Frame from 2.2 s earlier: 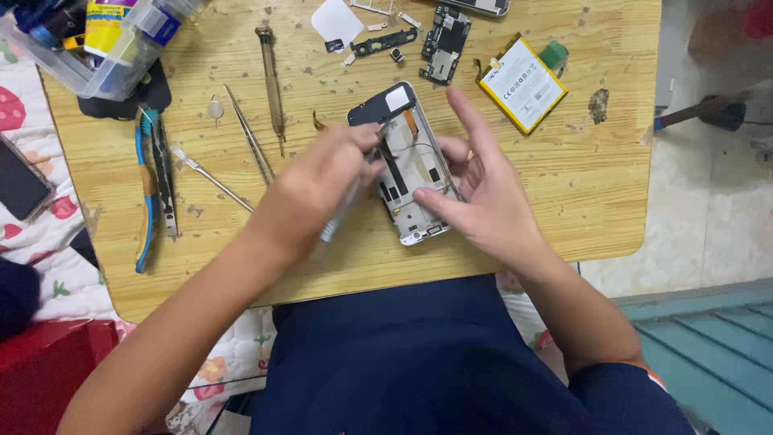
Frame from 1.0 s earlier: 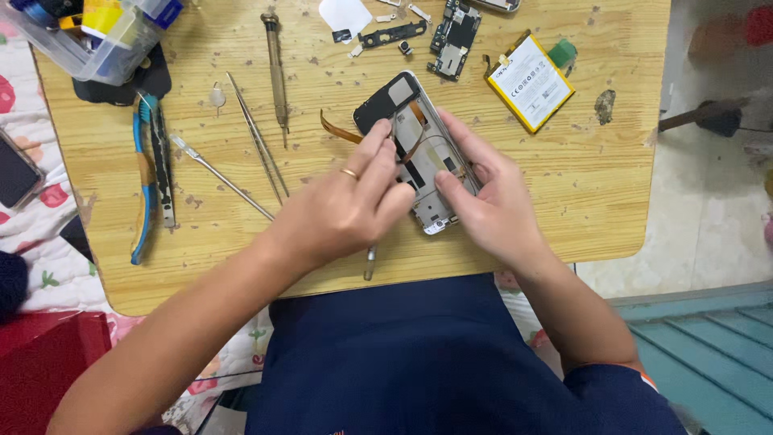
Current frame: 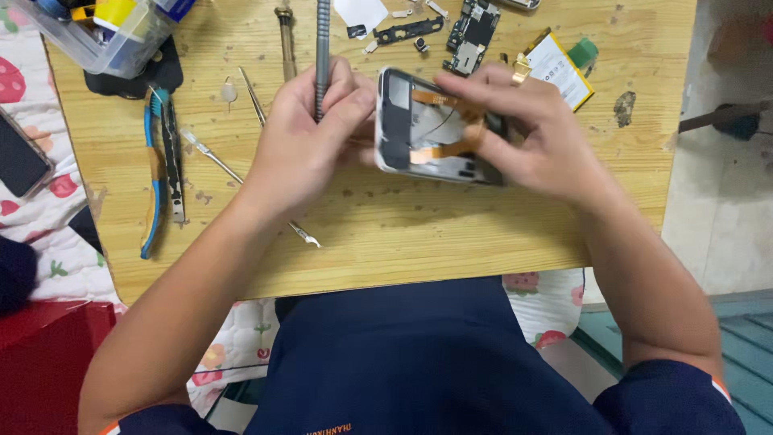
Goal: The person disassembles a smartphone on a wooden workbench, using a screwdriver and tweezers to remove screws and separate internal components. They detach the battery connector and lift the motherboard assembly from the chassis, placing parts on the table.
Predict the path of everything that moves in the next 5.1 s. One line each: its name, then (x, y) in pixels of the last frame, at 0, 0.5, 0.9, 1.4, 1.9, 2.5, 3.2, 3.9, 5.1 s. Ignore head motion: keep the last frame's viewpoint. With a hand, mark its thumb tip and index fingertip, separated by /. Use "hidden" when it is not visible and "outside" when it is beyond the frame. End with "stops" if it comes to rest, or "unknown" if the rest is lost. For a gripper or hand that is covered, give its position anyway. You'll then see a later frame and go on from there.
open smartphone chassis: (442, 130) (458, 159) (459, 165) (458, 167) (468, 142) (461, 134) (453, 143) (473, 134) (474, 131)
gray ribbed precision knife: (322, 48) (350, 63) (357, 68) (358, 71) (346, 69) (342, 67) (248, 67) (321, 268) (333, 244)
black speaker module: (396, 121) (433, 168) (437, 171) (436, 174) (415, 144) (408, 136) (402, 161) (403, 160) (402, 144)
left hand: (374, 87)/(332, 113) (404, 147)/(353, 146) (406, 155)/(357, 153) (406, 158)/(355, 156) (395, 122)/(349, 131) (390, 110)/(343, 123) (330, 89)/(297, 76) (386, 194)/(354, 203) (387, 184)/(385, 144)
right hand: (460, 127)/(436, 76) (452, 190)/(415, 103) (445, 195)/(419, 113) (449, 182)/(420, 113) (447, 175)/(439, 83) (452, 170)/(428, 111) (439, 133)/(426, 142) (442, 140)/(428, 154) (432, 136)/(423, 136)

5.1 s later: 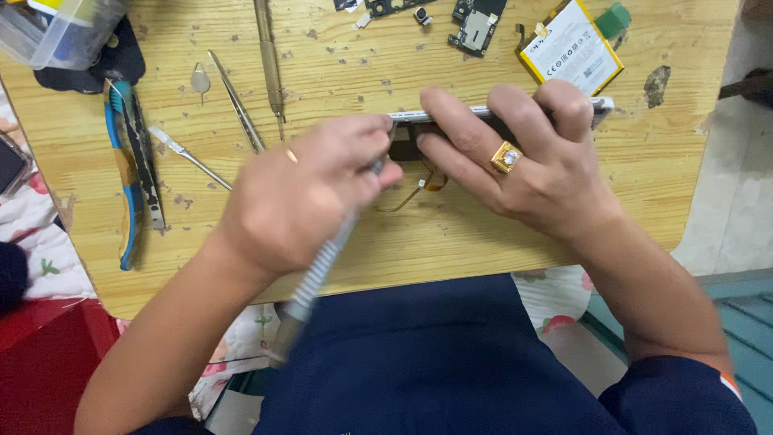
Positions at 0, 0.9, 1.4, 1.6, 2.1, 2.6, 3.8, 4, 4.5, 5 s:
open smartphone chassis: (489, 124) (454, 126) (453, 136) stops
gray ribbed precision knife: (329, 256) (254, 64) (282, 112) (296, 177) (317, 231) (313, 219) (285, 193) (288, 182) (226, 137) (247, 45)
black speaker module: (403, 143) (387, 148) (387, 154) stops
left hand: (387, 186)/(384, 138) (365, 116)/(307, 76) (398, 135)/(338, 103) (406, 162)/(382, 151) (395, 185)/(384, 195) (403, 186)/(383, 193) (378, 163)/(357, 168) (379, 158)/(343, 158) (340, 109)/(276, 102) (347, 71)/(301, 47)
right hand: (439, 130)/(429, 130) (414, 182)/(411, 116) (424, 126)/(436, 148) (451, 121)/(434, 149) (454, 121)/(437, 143) (457, 123)/(432, 144) (457, 86)/(451, 92) (446, 106)/(438, 103) outside/(725, 16) (407, 196)/(427, 65)

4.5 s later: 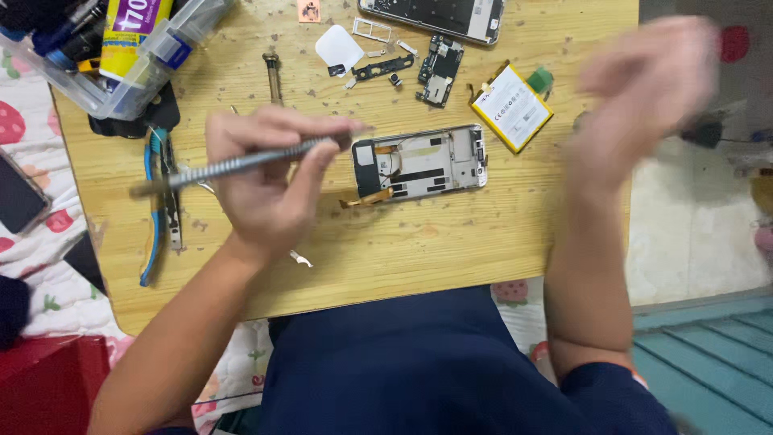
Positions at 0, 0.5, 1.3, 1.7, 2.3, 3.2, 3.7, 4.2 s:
open smartphone chassis: (420, 164) (420, 164) (430, 154) (431, 157) stops
gray ribbed precision knife: (251, 161) (265, 102) (346, 237) (347, 241) (362, 225) (355, 244) (376, 243) (350, 118)
black speaker module: (365, 168) (365, 168) (379, 160) (383, 161) (391, 162) (390, 164) (398, 167) (383, 167)
left hand: (332, 143)/(288, 137) (337, 120)/(304, 103) (367, 187)/(350, 203) (370, 188)/(356, 201) (366, 171)/(361, 178) (377, 188)/(359, 199) (392, 184)/(370, 210) (376, 152)/(368, 132)
right hand: (682, 48)/(601, 80) (388, 219)/(399, 116) (397, 178)/(411, 124) (393, 175)/(414, 128) stops

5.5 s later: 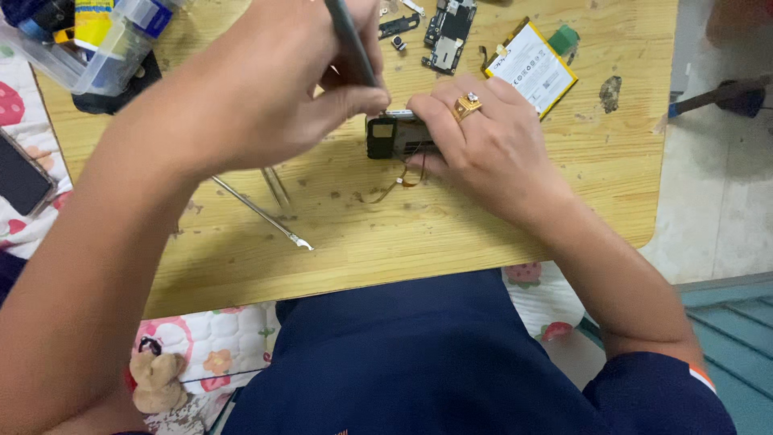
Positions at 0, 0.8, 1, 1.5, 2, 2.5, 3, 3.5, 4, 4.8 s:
gray ribbed precision knife: (350, 34) (340, 121) (348, 32) (353, 29) (375, 237) (356, 36) (341, 46) (334, 146) (384, 34) (357, 12)
left hand: (384, 101)/(366, 83) (370, 130)/(358, 111) (379, 90)/(361, 68) (377, 85)/(363, 76) (392, 169)/(369, 187) (379, 94)/(363, 75) (384, 107)/(363, 88) (373, 139)/(363, 132) (394, 78)/(387, 94) (379, 38)/(371, 46)
right hand: (400, 148)/(421, 104) (404, 151)/(419, 105) (401, 145)/(420, 105) (399, 144)/(422, 106) (408, 147)/(418, 106) (397, 141)/(423, 110) (404, 141)/(422, 110) (405, 145)/(423, 112) (403, 144)/(421, 111) (398, 152)/(391, 105)

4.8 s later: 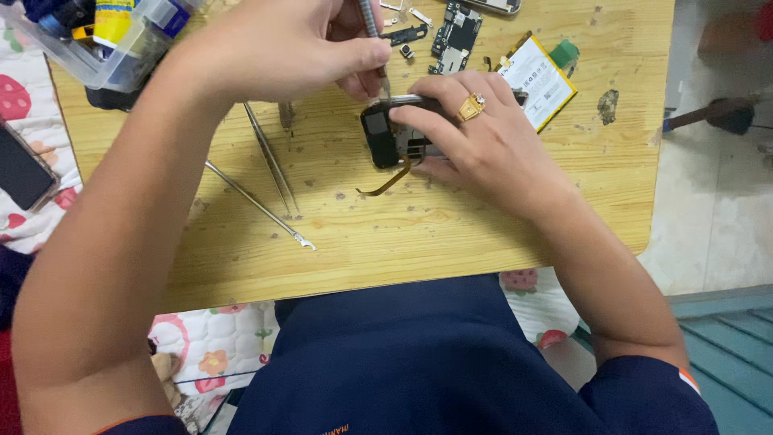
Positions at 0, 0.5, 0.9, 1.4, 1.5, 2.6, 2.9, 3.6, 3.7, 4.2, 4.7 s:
gray ribbed precision knife: (370, 22) (310, 28) (265, 33) (222, 38) (240, 81) stops
black speaker module: (379, 137) (375, 137) (372, 134) (374, 135) (374, 135) (334, 108) (322, 93) (331, 98) (330, 100) (332, 109) (312, 54)
left hand: (389, 46)/(380, 54) outside/(101, 18) (125, 32)/(112, 14) (209, 86)/(184, 74) (221, 83)/(187, 57) (326, 114)/(312, 105) (295, 93)/(300, 108) (328, 122)/(302, 91) (341, 150)/(310, 72) (343, 146)/(329, 63) (309, 81)/(313, 54)
right hand: (402, 156)/(398, 110) (409, 166)/(403, 114) (403, 160)/(417, 140) (403, 160)/(417, 144) (399, 162)/(414, 144) (396, 154)/(406, 150) (401, 159)/(416, 153) (403, 162)/(428, 153) (402, 161)/(427, 152) (400, 161)/(426, 151) (403, 165)/(421, 154)

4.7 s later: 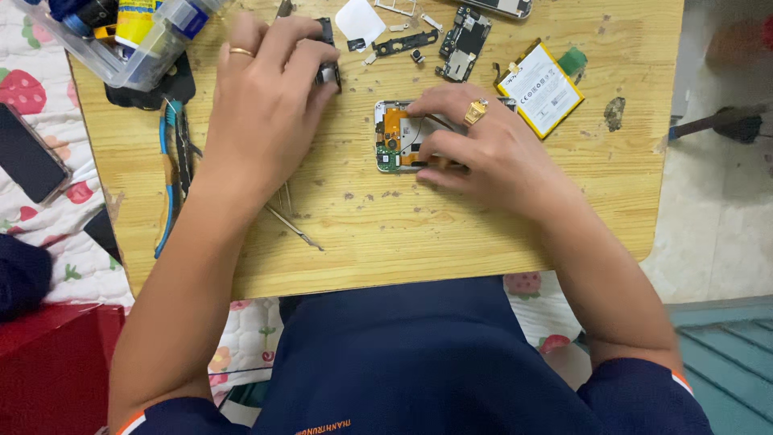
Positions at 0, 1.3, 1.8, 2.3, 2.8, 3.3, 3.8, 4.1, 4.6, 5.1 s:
brass precision screwdriver: hidden (291, 69) (345, 89) (371, 145) hidden hidden hidden hidden hidden (346, 115)
left hand: (322, 81)/(328, 55) (285, 84)/(263, 88) (364, 123)/(316, 39) (389, 149)/(382, 124) (391, 150)/(399, 126) (400, 146)/(392, 120) (398, 144)/(394, 118) (384, 139)/(388, 116) (384, 143)/(391, 113) (376, 125)/(345, 94)

